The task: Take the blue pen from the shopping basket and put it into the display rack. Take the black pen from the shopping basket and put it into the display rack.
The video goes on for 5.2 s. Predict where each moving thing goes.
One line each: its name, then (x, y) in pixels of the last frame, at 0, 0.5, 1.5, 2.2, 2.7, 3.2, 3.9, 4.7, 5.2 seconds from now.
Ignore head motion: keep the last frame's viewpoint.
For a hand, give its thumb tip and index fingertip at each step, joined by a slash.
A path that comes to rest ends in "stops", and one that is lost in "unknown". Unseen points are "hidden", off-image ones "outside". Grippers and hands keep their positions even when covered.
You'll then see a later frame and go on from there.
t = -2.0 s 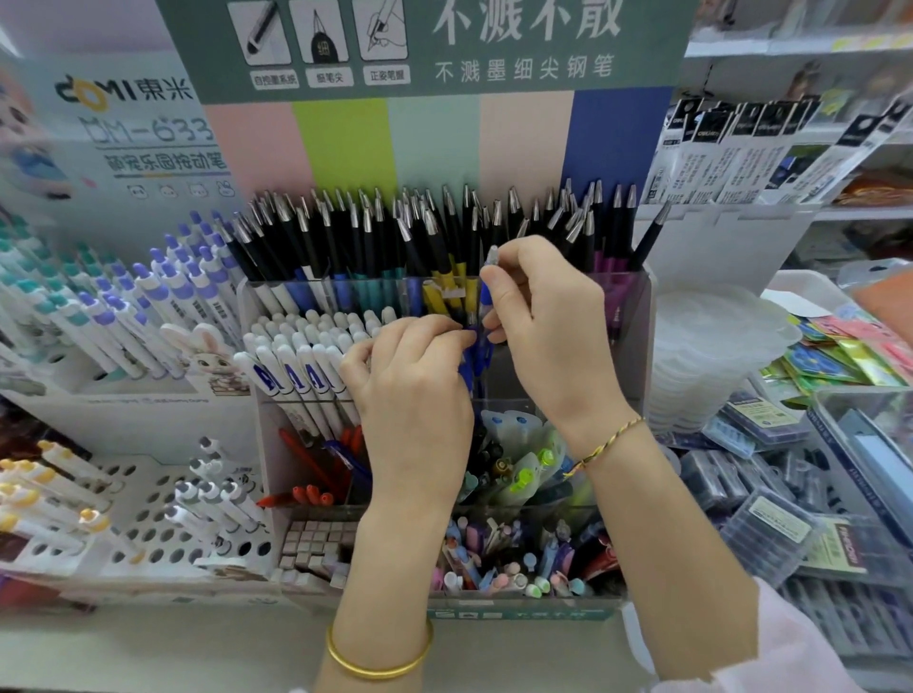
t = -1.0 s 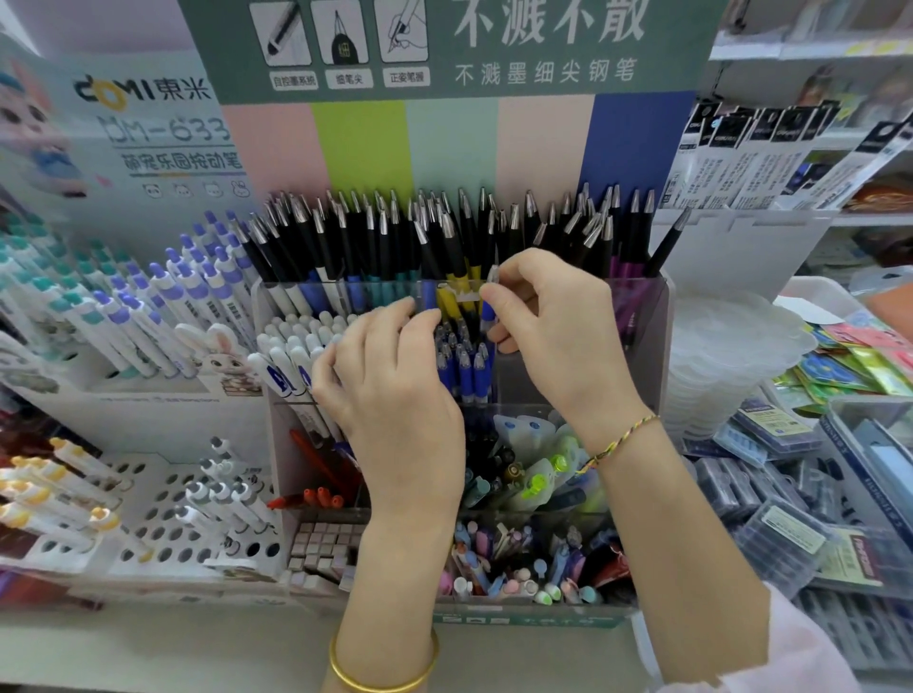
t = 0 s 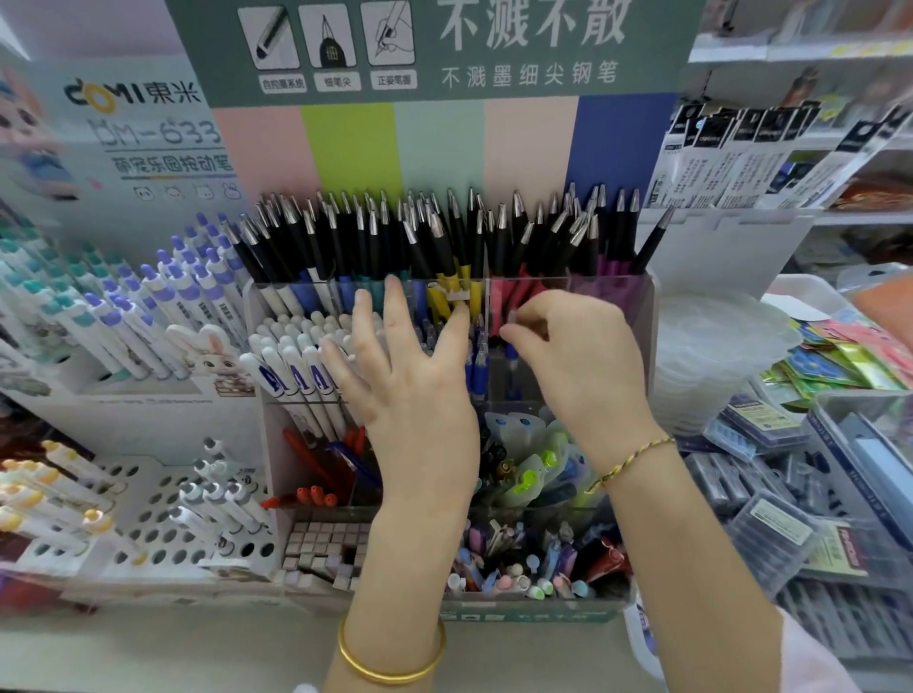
blue pen: (511, 369) (501, 365) (471, 252) (423, 368) hidden hidden hidden hidden hidden
left hand: (422, 371)/(451, 319) (409, 374)/(436, 318) (379, 394)/(418, 349) (350, 374)/(378, 345) (371, 371)/(404, 307) (226, 583)/(250, 495) outside outside outside
right hand: (504, 311)/(511, 312) (498, 322)/(508, 330) (503, 198)/(498, 204) (417, 301)/(425, 309) (443, 293)/(435, 285) (290, 470)/(284, 458) outside outside outside

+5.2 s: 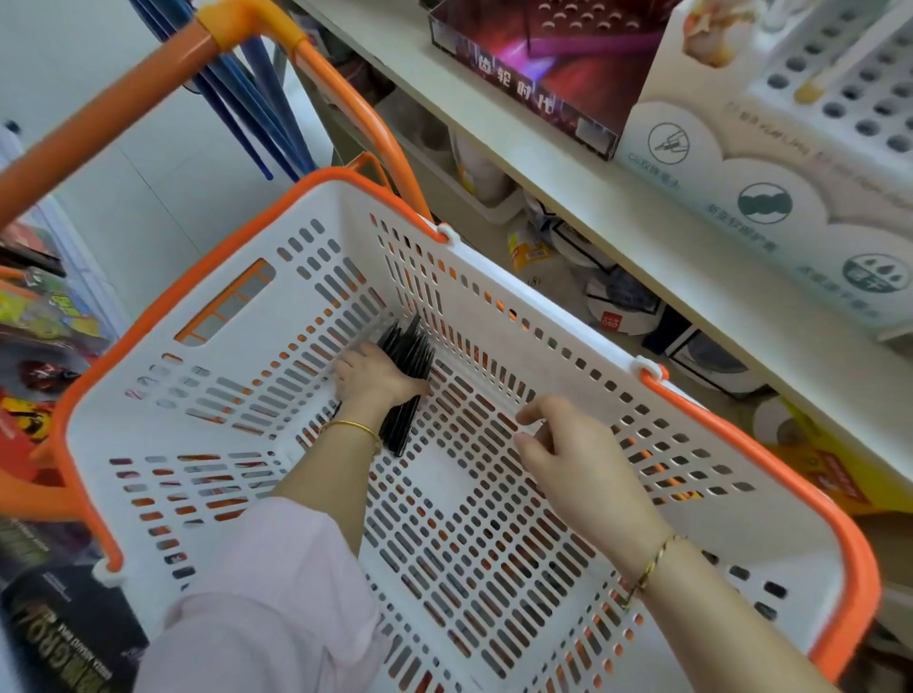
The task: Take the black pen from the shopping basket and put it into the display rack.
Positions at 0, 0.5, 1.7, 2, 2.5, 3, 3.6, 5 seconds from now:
bunch of black pens: (399, 379) (389, 366) (499, 472) (489, 502) outside hidden hidden hidden
few loose black pens: hidden hidden (470, 378) (496, 417) (496, 417) (496, 417) hidden hidden
left hand: (430, 388)/(363, 348) (407, 380)/(381, 363) (516, 451)/(495, 447) (505, 470)/(495, 464) outside unknown
right hand: (516, 422)/(511, 412) (516, 422)/(511, 409) (528, 418)/(521, 402) (545, 406)/(530, 402) outside unknown

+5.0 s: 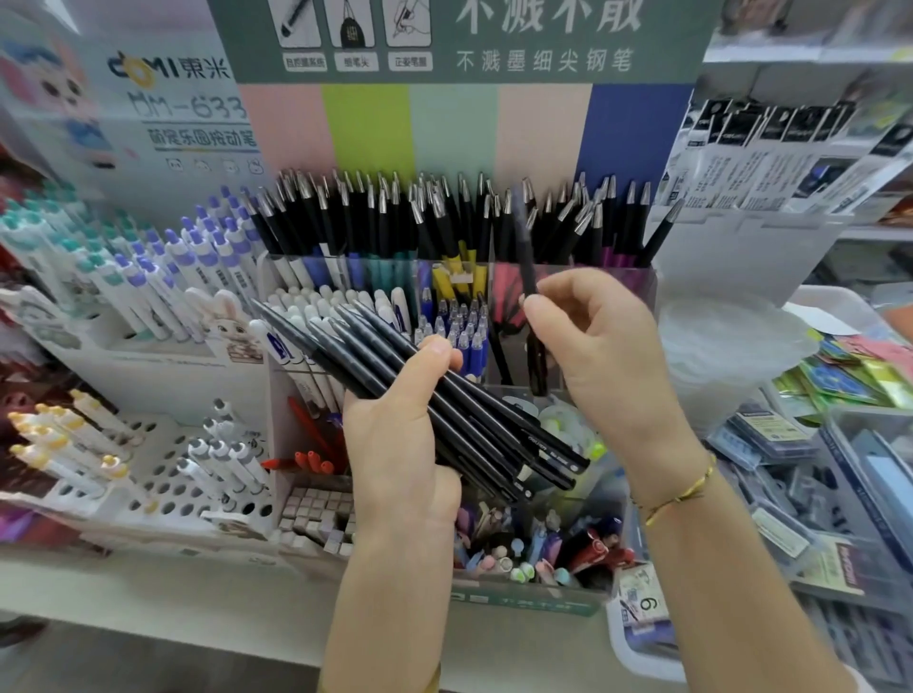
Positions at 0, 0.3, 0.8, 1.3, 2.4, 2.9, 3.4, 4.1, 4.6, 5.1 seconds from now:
bunch of black pens: (435, 400) (426, 394) (429, 383) (394, 372) (450, 397) (441, 396) (424, 395) (435, 389) (436, 388) (455, 387)
black pen: (529, 286) (520, 302) hidden hidden hidden hidden hidden hidden hidden hidden
black pen: hidden hidden hidden (458, 361) (501, 324) hidden hidden hidden hidden hidden
black pen: hidden hidden hidden hidden hidden hidden (454, 328) (526, 296) (529, 344) hidden
left hand: (452, 342)/(455, 348) (448, 339)/(452, 349) (448, 330)/(452, 338) (419, 319)/(434, 326) (467, 342)/(476, 344) (461, 339)/(471, 338) (451, 337)/(451, 341) (456, 331)/(456, 339) (455, 332)/(456, 342) (482, 335)/(480, 350)
right hand: (523, 300)/(519, 303) (518, 320)/(538, 331) (483, 352)/(485, 393) (490, 365)/(446, 341) (509, 329)/(527, 326) (504, 320)/(503, 350) (492, 329)/(475, 347) (508, 331)/(522, 322) (505, 350)/(539, 371) (493, 369)/(499, 388)

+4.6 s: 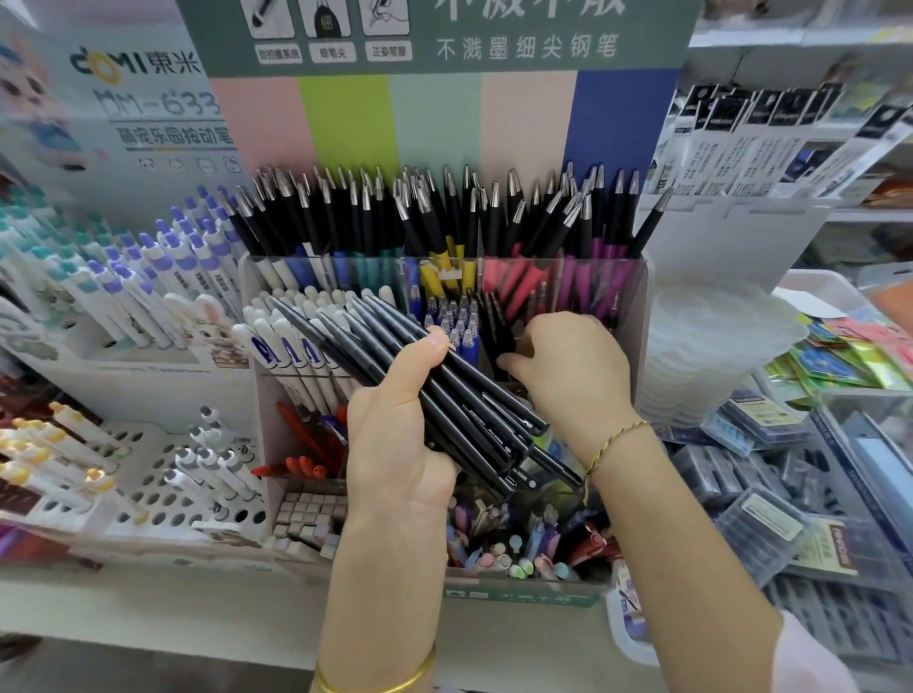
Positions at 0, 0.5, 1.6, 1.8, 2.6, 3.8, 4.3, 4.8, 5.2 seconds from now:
bunch of black pens: (428, 389) (447, 387) (448, 397) (439, 393) (430, 386) (410, 374) (387, 373) (346, 366) (418, 381)
black pen: hidden (480, 362) (527, 330) hidden hidden hidden hidden hidden hidden
black pen: hidden hidden hidden hidden hidden (485, 384) (479, 379) (537, 340) (517, 292)
left hand: (446, 331)/(447, 342) (474, 333)/(472, 348) (468, 340)/(475, 359) (460, 334)/(473, 357) (453, 323)/(471, 345) (433, 324)/(437, 330) (417, 306)/(413, 336) (381, 303)/(375, 335) (443, 328)/(449, 344)
right hand: (498, 346)/(533, 367) (485, 368)/(492, 387) (513, 342)/(530, 341) (512, 320)/(525, 345) (511, 325)/(502, 335) (496, 354)/(517, 399) (514, 388)/(474, 365) (585, 331)/(562, 320) (518, 333)/(534, 329)

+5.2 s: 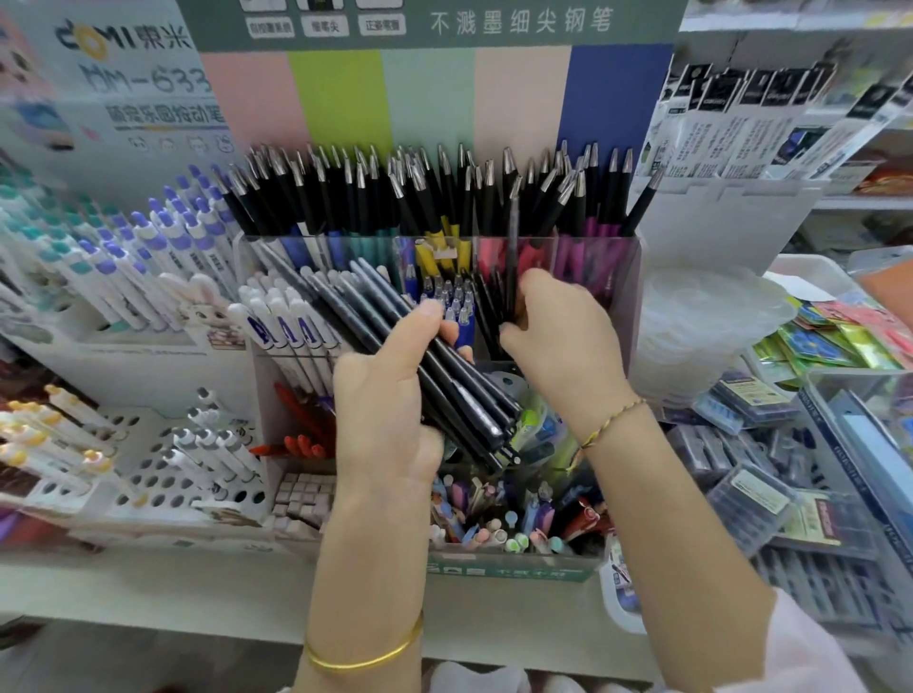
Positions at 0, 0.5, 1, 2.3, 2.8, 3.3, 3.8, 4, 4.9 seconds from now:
bunch of black pens: (414, 357) (455, 386) (475, 393) (464, 385) (452, 390) (462, 387) (450, 386) (438, 384) (471, 385)
black pen: hidden hidden (513, 372) (513, 375) (541, 269) (515, 309) hidden hidden hidden
black pen: hidden hidden hidden hidden hidden hidden (526, 329) (563, 263) hidden
left hand: (438, 305)/(444, 320) (489, 332)/(480, 324) (522, 338)/(508, 316) (510, 339)/(508, 314) (486, 344)/(486, 336) (499, 339)/(493, 324) (482, 341)/(479, 323) (468, 339)/(462, 321) (503, 332)/(503, 304)
right hand: (512, 312)/(527, 307) (500, 283)/(504, 306) (490, 299)/(493, 321) (484, 288)/(484, 305) (546, 220)/(546, 216) (501, 293)/(517, 301) (526, 239)/(522, 258) (594, 182)/(592, 191) (487, 274)/(490, 315)

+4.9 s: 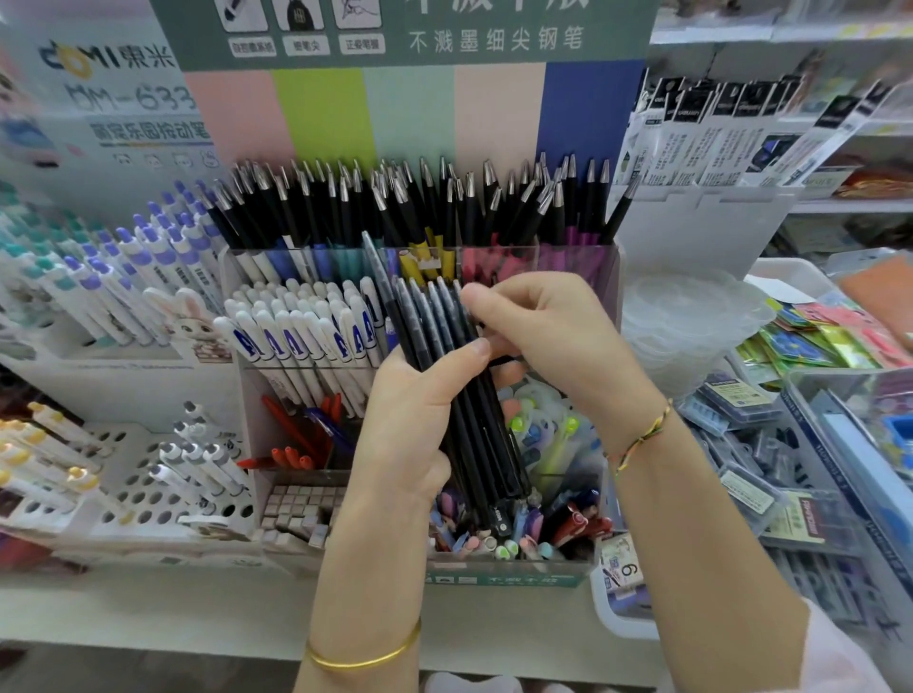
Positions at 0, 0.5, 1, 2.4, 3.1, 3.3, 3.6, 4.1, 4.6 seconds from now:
bunch of black pens: (456, 393) (426, 391) (441, 388) (437, 389) (465, 391) (457, 392) (432, 391) stops
black pen: (488, 383) (547, 276) (498, 317) hidden hidden hidden hidden hidden hidden
black pen: hidden hidden hidden hidden (487, 399) (496, 367) (559, 263) (500, 302) hidden
left hand: (487, 340)/(486, 312) (456, 341)/(461, 334) (471, 339)/(469, 331) (465, 332)/(462, 334) (518, 343)/(505, 343) (491, 327)/(495, 335) (451, 333)/(446, 339) (458, 324)/(455, 332) (450, 318)/(450, 328)
right hand: (470, 283)/(475, 323) (571, 188)/(564, 209) (490, 298)/(506, 295) (480, 292)/(498, 295) (458, 299)/(472, 328) (491, 262)/(484, 292) (617, 171)/(598, 194) (483, 268)/(508, 279) (490, 296)/(509, 311)

